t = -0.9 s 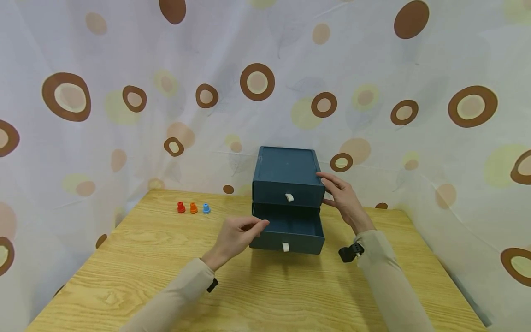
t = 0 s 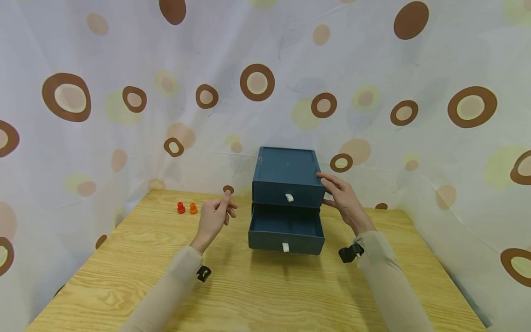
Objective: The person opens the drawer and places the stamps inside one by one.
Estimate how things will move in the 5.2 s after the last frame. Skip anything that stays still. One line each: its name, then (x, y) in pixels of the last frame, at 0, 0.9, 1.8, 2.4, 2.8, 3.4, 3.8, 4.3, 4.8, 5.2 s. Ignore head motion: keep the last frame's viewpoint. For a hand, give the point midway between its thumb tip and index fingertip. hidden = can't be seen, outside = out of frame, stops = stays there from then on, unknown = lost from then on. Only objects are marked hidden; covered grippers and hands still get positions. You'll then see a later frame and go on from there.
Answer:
red stamp: (181, 208) (181, 208) (181, 208) (181, 208) (182, 208) (181, 213) (178, 212) (179, 209) (190, 205) (203, 206)
left hand: (242, 200) (214, 192) (190, 197) (191, 200) (194, 202) (194, 208) (191, 205) (191, 203) (202, 200) (214, 201)

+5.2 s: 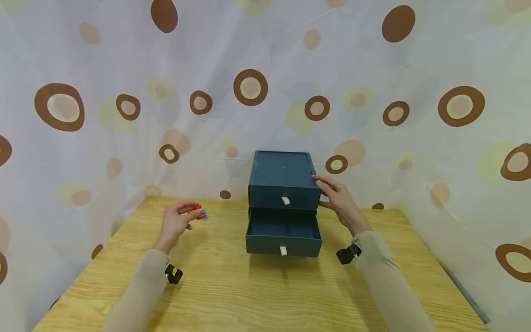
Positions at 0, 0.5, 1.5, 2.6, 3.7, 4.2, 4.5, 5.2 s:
red stamp: (198, 211) (206, 211) (225, 213) (261, 214) (289, 222) (296, 226) stops
left hand: (210, 206) (216, 204) (235, 206) (271, 209) (299, 217) (304, 223) (306, 221) (308, 219)

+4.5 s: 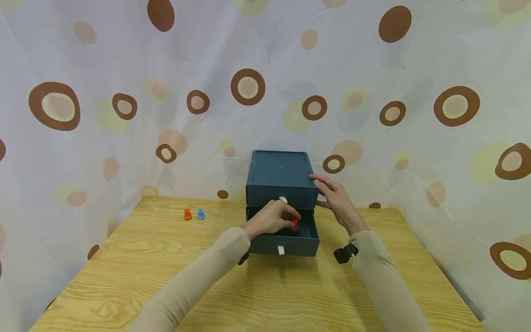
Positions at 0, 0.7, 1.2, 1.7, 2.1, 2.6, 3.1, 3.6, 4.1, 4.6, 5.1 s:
left hand: (303, 220) (305, 218) (295, 218) (280, 207) (268, 201) (254, 202) (236, 206) (225, 204) (209, 204) (201, 201) (196, 203)

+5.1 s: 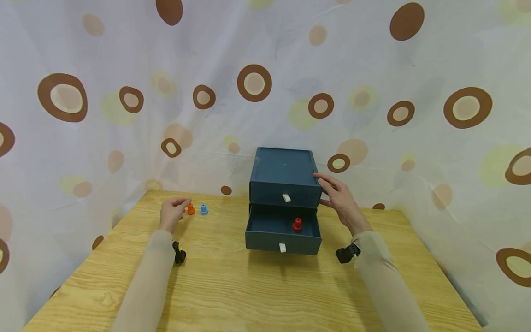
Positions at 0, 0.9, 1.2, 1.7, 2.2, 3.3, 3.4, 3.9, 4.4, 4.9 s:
orange stamp: (191, 209) (191, 210) (190, 212) (190, 215) (192, 213) (202, 202) (204, 201) (209, 199) (214, 200) (224, 200)
left hand: (199, 199) (201, 204) (202, 207) (202, 208) (204, 206) (213, 196) (214, 195) (219, 193) (225, 193) (235, 193)

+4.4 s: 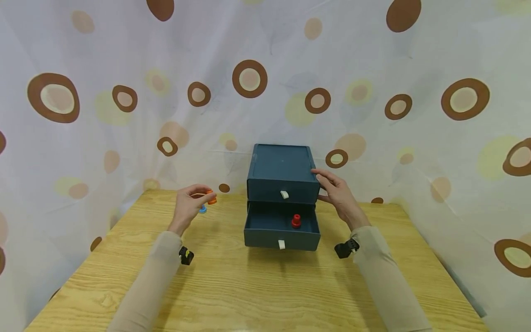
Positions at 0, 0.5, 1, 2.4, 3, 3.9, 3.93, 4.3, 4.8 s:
orange stamp: (212, 198) (222, 199) (235, 200) (272, 213) (280, 217) stops
left hand: (223, 191) (233, 192) (247, 194) (282, 207) (289, 211) (289, 212) (288, 212) (288, 210) (283, 206)

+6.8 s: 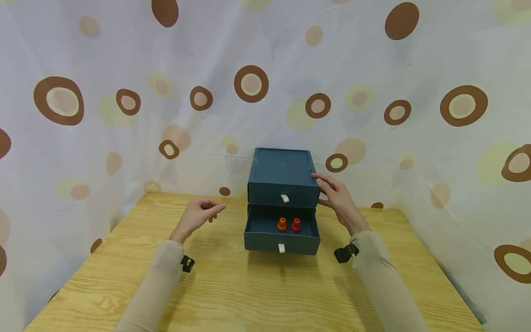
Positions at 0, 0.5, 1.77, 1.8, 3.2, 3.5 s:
left hand: (232, 207) (219, 206) (211, 204) (211, 204) (213, 208) (213, 208)

